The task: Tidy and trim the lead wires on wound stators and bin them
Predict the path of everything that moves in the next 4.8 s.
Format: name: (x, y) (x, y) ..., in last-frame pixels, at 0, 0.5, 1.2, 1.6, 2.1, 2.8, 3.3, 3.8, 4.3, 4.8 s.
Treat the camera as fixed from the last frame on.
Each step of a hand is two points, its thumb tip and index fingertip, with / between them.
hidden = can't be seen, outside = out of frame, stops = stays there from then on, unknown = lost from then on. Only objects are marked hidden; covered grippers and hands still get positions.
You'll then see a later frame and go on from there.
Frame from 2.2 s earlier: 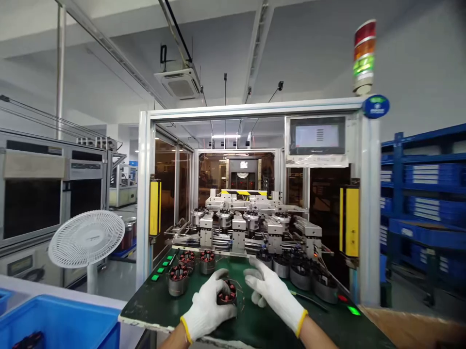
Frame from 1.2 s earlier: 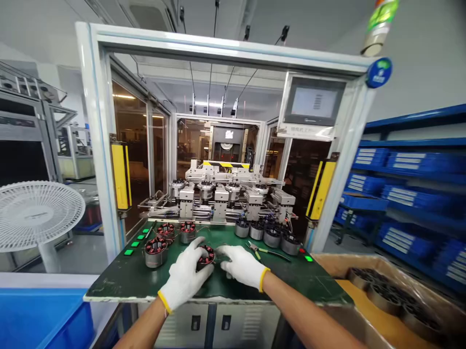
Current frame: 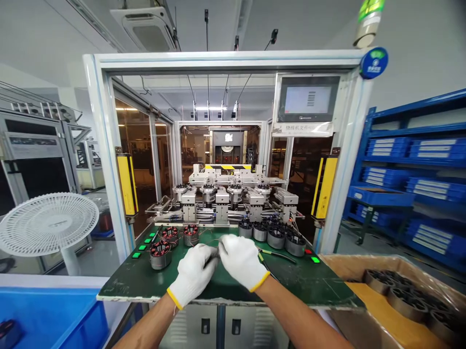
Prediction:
copper-wound stator: (210, 260) (208, 260) (200, 266) (200, 264) (197, 266) (197, 269) (205, 270) stops
left hand: (213, 258)/(217, 259) (214, 257)/(219, 254) (207, 265)/(207, 251) (204, 275)/(204, 262) (206, 251)/(203, 238) (197, 255)/(197, 254) (202, 257)/(198, 258) (202, 257)/(197, 258) (203, 255)/(195, 258) (179, 250)/(181, 256)
right hand: (223, 245)/(225, 249) (222, 245)/(224, 248) (250, 232)/(247, 236) (234, 257)/(231, 258) (222, 248)/(223, 236) (255, 249)/(252, 242) (225, 237)/(220, 224) (218, 253)/(210, 249) (223, 260)/(219, 253) (226, 268)/(222, 263)

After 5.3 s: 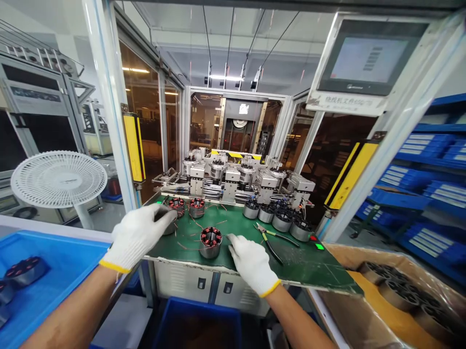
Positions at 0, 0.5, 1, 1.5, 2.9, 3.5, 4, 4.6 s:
left hand: (178, 212)/(171, 215) (213, 257)/(226, 234) (218, 257)/(227, 236) (221, 252)/(222, 236) (213, 277)/(222, 276) (202, 265)/(218, 261) (210, 239)/(217, 240) (218, 246)/(222, 242)
right hand: (231, 246)/(228, 236) (210, 279)/(206, 276) (237, 224)/(230, 224) (226, 257)/(223, 268) (236, 259)/(235, 257) (233, 245)/(230, 242) (231, 259)/(229, 258) (228, 271)/(225, 264)

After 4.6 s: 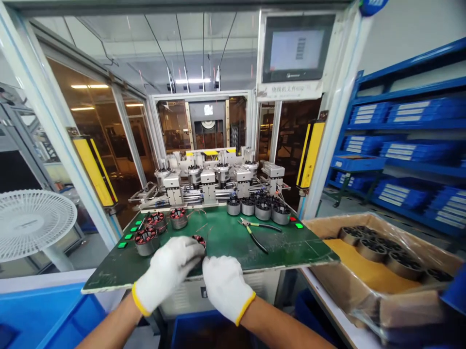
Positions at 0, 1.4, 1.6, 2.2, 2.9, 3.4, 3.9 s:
left hand: (198, 252)/(203, 247) (201, 256)/(209, 248) (203, 256)/(208, 248) (202, 251)/(207, 252) (207, 253)/(207, 248) (202, 254)/(199, 229) (204, 254)/(199, 233)
right hand: (214, 274)/(211, 268) (226, 277)/(215, 270) (250, 237)/(241, 241) (210, 268)/(215, 274) (223, 257)/(223, 259) (199, 273)/(184, 257) (220, 249)/(215, 244)

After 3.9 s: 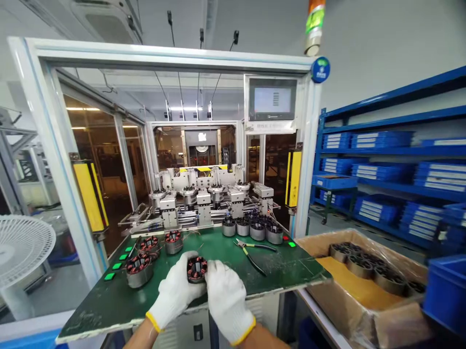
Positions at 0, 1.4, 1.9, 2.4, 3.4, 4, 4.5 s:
copper-wound stator: (197, 270) (197, 274) (196, 281) (197, 288) (198, 285) (197, 285) (197, 290)
left hand: (200, 281)/(195, 258) (197, 296)/(200, 261) (195, 303)/(202, 265) (207, 273)/(198, 251) (194, 298)/(208, 270) (192, 298)/(202, 275) (203, 273)/(203, 264)
right hand: (217, 274)/(211, 269) (205, 288)/(203, 298) (202, 309)/(201, 334) unknown

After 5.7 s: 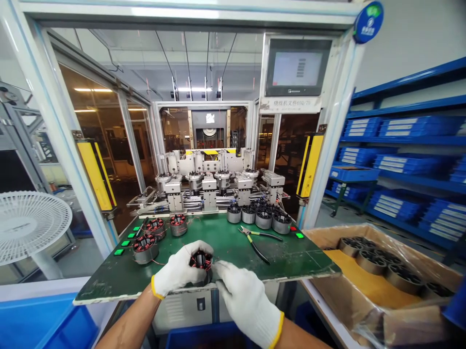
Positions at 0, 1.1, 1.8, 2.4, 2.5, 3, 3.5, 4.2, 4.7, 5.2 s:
copper-wound stator: (201, 266) (203, 265) (204, 262) (203, 262) (204, 258) (204, 260) (206, 265) (202, 258) stops
left hand: (200, 275)/(209, 254) (206, 273)/(213, 257) (208, 267)/(215, 248) (191, 259)/(192, 249) (203, 286)/(215, 278) (200, 289)/(211, 286) (203, 260)/(210, 260) (199, 264)/(203, 261) (201, 271)/(210, 262) (204, 262)/(208, 257)
right hand: (221, 282)/(211, 269) (223, 241)/(218, 244) (221, 261)/(214, 253) (220, 261)/(218, 260) (221, 260)/(218, 258) (220, 261)/(218, 255) (221, 269)/(220, 268) (213, 285)/(213, 281) (204, 298)/(208, 299) (229, 268)/(224, 268)

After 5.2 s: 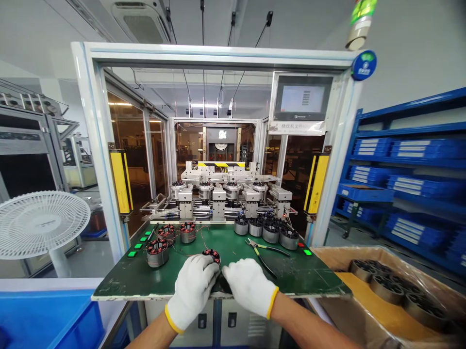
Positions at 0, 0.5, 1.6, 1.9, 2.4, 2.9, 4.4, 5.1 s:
left hand: (213, 270)/(217, 266) (213, 271)/(220, 264) (216, 271)/(219, 266) (210, 270)/(207, 252) (215, 274)/(213, 250) (214, 278)/(212, 252) (214, 281)/(214, 254) (212, 283)/(214, 255)
right hand: (236, 279)/(231, 279) (224, 277)/(222, 271) (231, 272)/(229, 273) (241, 266)/(236, 256) (223, 272)/(215, 255) (221, 267)/(214, 285) (223, 266)/(220, 281) (229, 270)/(229, 274)

